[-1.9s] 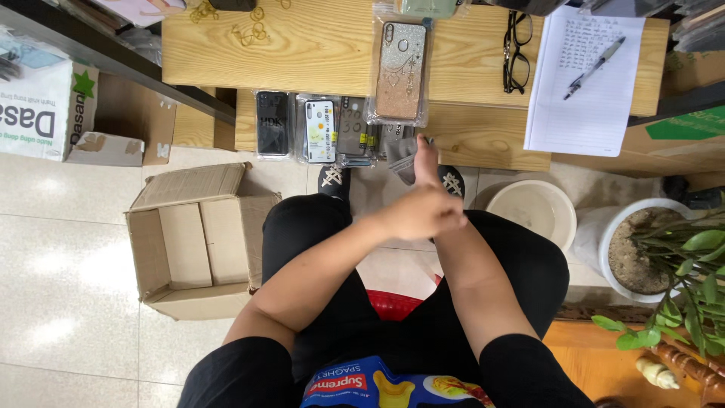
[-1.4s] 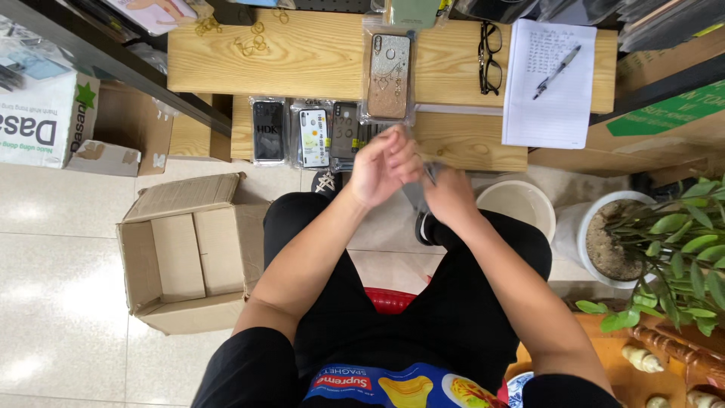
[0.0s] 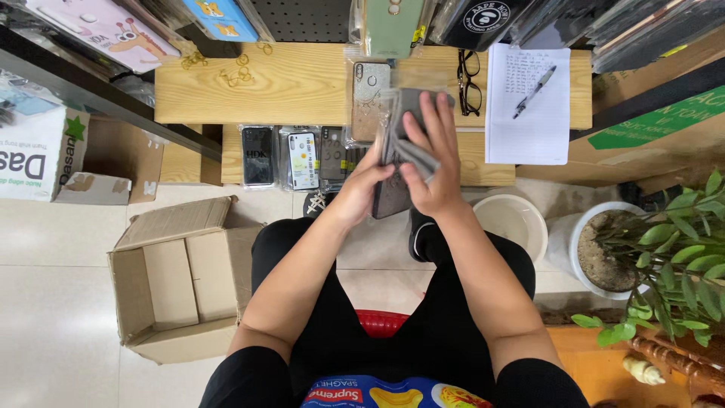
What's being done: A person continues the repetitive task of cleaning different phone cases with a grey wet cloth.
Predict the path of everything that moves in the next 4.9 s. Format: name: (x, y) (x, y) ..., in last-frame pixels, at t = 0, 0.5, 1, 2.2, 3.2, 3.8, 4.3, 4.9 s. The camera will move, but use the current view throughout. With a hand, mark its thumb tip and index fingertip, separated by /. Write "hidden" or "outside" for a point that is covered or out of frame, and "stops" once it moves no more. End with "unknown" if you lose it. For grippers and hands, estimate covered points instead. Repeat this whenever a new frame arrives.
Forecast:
grey cleaning cloth: (417, 134) (445, 134) (432, 148) (408, 167) (421, 146) (446, 152) (413, 154) (413, 158)
silver glitter phone case with dark rim in clear bag: (391, 164) (361, 129) (394, 158) (344, 123) (396, 180) (393, 188) (389, 192) (391, 194)
left hand: (394, 166)/(394, 125) (357, 142)/(343, 100) (395, 164)/(396, 120) (330, 124)/(321, 85) (401, 171)/(418, 147) (395, 169)/(409, 145) (402, 180)/(413, 160) (397, 194)/(408, 169)
right hand: (405, 168)/(409, 118) (460, 159)/(456, 125) (433, 174)/(426, 123) (447, 168)/(416, 146) (414, 189)/(404, 145) (452, 162)/(424, 140) (389, 202)/(379, 156) (392, 198)/(378, 160)

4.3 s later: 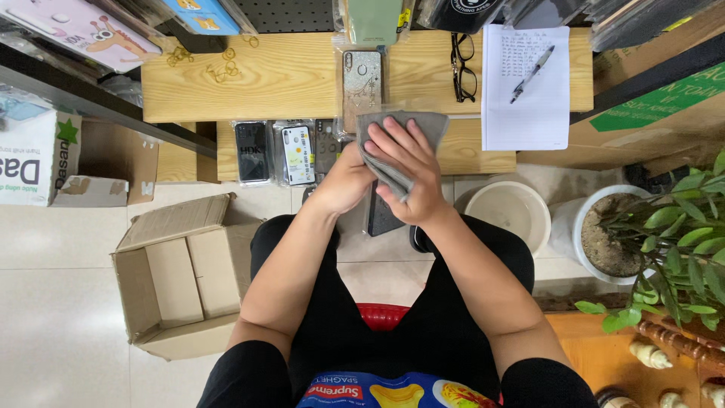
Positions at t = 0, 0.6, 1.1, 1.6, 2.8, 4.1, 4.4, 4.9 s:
grey cleaning cloth: (399, 145) (400, 149) (428, 142) (422, 139) (406, 135) (442, 124) (401, 132) (369, 180)
silver glitter phone case with dark rim in clear bag: (385, 184) (388, 186) (387, 187) (374, 172) (382, 196) (382, 182) (380, 188) (319, 149)
left hand: (393, 172)/(403, 151) (389, 187)/(399, 160) (382, 176)/(394, 130) (352, 164)/(359, 98) (384, 197)/(389, 116) (366, 162)/(381, 101) (366, 157)/(386, 124) (257, 95)/(307, 69)
right hand: (376, 196)/(365, 148) (379, 192)/(363, 152) (423, 152)/(414, 126) (436, 170)/(409, 124) (401, 176)/(390, 124) (454, 136)/(437, 97) (387, 172)/(396, 117) (362, 199)/(355, 166)

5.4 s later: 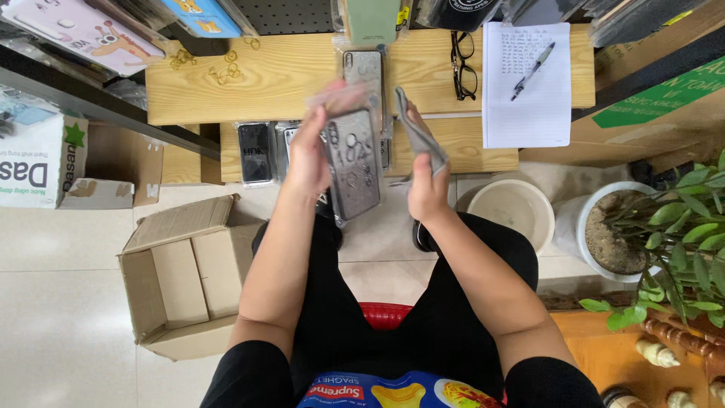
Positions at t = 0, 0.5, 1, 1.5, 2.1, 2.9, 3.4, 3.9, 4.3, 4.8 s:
grey cleaning cloth: (418, 136) (412, 127) (383, 150) (387, 156) (348, 197) (427, 130) (374, 176) (438, 114) (404, 141) (420, 157)
silver glitter phone case with dark rim in clear bag: (352, 162) (383, 177) (375, 170) (382, 145) (315, 117) (388, 138) (321, 102) (399, 152) (399, 145) (392, 142)
left hand: (323, 107)/(342, 81) (369, 152)/(388, 111) (346, 131)/(370, 93) (348, 135)/(377, 111) (296, 122)/(309, 80) (376, 147)/(368, 101) (303, 113)/(274, 66) (395, 155)/(398, 112) (373, 158)/(379, 103) (382, 152)/(378, 99)
right hand: (427, 156)/(407, 116) (402, 166)/(402, 113) (353, 206)/(347, 156) (378, 190)/(370, 144) (347, 241)/(326, 200) (422, 157)/(418, 105) (379, 193)/(364, 164) (427, 169)/(427, 100) (378, 197)/(373, 138) (442, 164)/(400, 126)

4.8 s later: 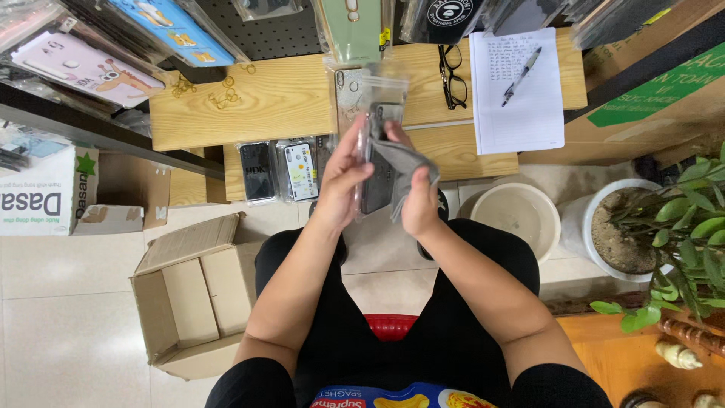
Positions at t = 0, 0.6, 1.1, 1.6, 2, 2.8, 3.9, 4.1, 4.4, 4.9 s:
grey cleaning cloth: (406, 170) (401, 149) (352, 204) (416, 161) (408, 142) (378, 170) (349, 196) (347, 202) (413, 158) (366, 168)
silver glitter phone case with dark rim in clear bag: (379, 156) (392, 167) (343, 134) (356, 139) (392, 174) (375, 157) (333, 124) (299, 117) (316, 113) (342, 118)
left hand: (371, 167)/(364, 117) (377, 176)/(382, 125) (318, 152)/(312, 114) (338, 147)/(322, 107) (385, 195)/(383, 137) (338, 150)/(355, 121) (299, 129)/(331, 118) (263, 124)/(291, 106) (286, 128)/(294, 99) (320, 142)/(322, 107)
right hand: (427, 176)/(385, 141) (384, 195)/(371, 141) (349, 256)/(321, 213) (448, 158)/(434, 141) (395, 198)/(376, 139) (366, 220)/(344, 175) (342, 233)/(324, 199) (348, 227)/(327, 204) (435, 149)/(431, 144) (353, 217)/(335, 172)

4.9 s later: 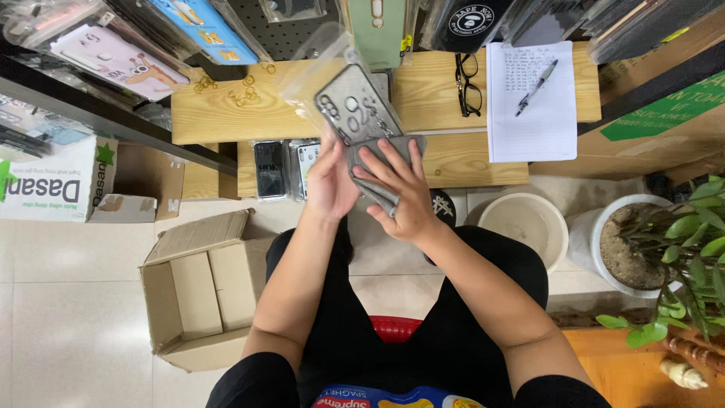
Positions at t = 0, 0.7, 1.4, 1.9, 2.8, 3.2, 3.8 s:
grey cleaning cloth: (383, 170) (443, 147) (422, 166) (439, 165) (418, 158) (466, 124) (377, 190)
silver glitter phone case with dark rim in clear bag: (360, 120) (370, 129) (357, 134) (368, 128) (402, 187) (417, 189) (381, 156)
left hand: (338, 143)/(341, 109) (394, 161)/(390, 138) (387, 155)/(380, 138) (386, 163)/(383, 145) (386, 165)/(428, 171) (410, 211)/(425, 174) (337, 146)/(375, 133)
right hand: (368, 217)/(352, 173) (473, 142)/(445, 124) (431, 163)/(422, 148) (432, 137)/(428, 125) (392, 201)/(392, 148) (468, 142)/(457, 107) (357, 240)/(353, 182)

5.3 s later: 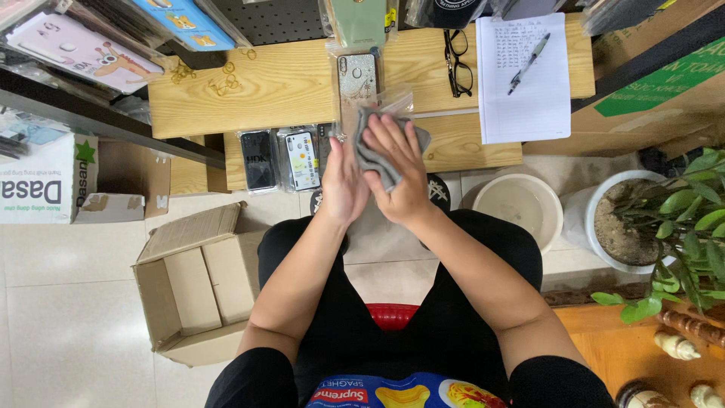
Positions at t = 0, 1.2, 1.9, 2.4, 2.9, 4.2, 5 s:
grey cleaning cloth: (389, 145) (386, 136) (373, 149) (415, 121) (370, 150) (392, 136) (360, 172)
silver glitter phone case with dark rim in clear bag: (377, 159) (382, 157) (321, 125) (372, 149) (365, 137) (384, 151) (310, 101)
left hand: (331, 141)/(379, 122) (352, 142)/(387, 127) (263, 110)/(285, 83) (333, 114)/(365, 105) (320, 113)/(362, 103) (343, 136)/(391, 125) (249, 109)/(278, 80)
right hand: (364, 179)/(365, 136) (373, 168)/(375, 121) (368, 167)/(371, 133) (408, 166)/(400, 110) (346, 199)/(336, 160) (363, 192)/(356, 138) (352, 211)/(335, 181)

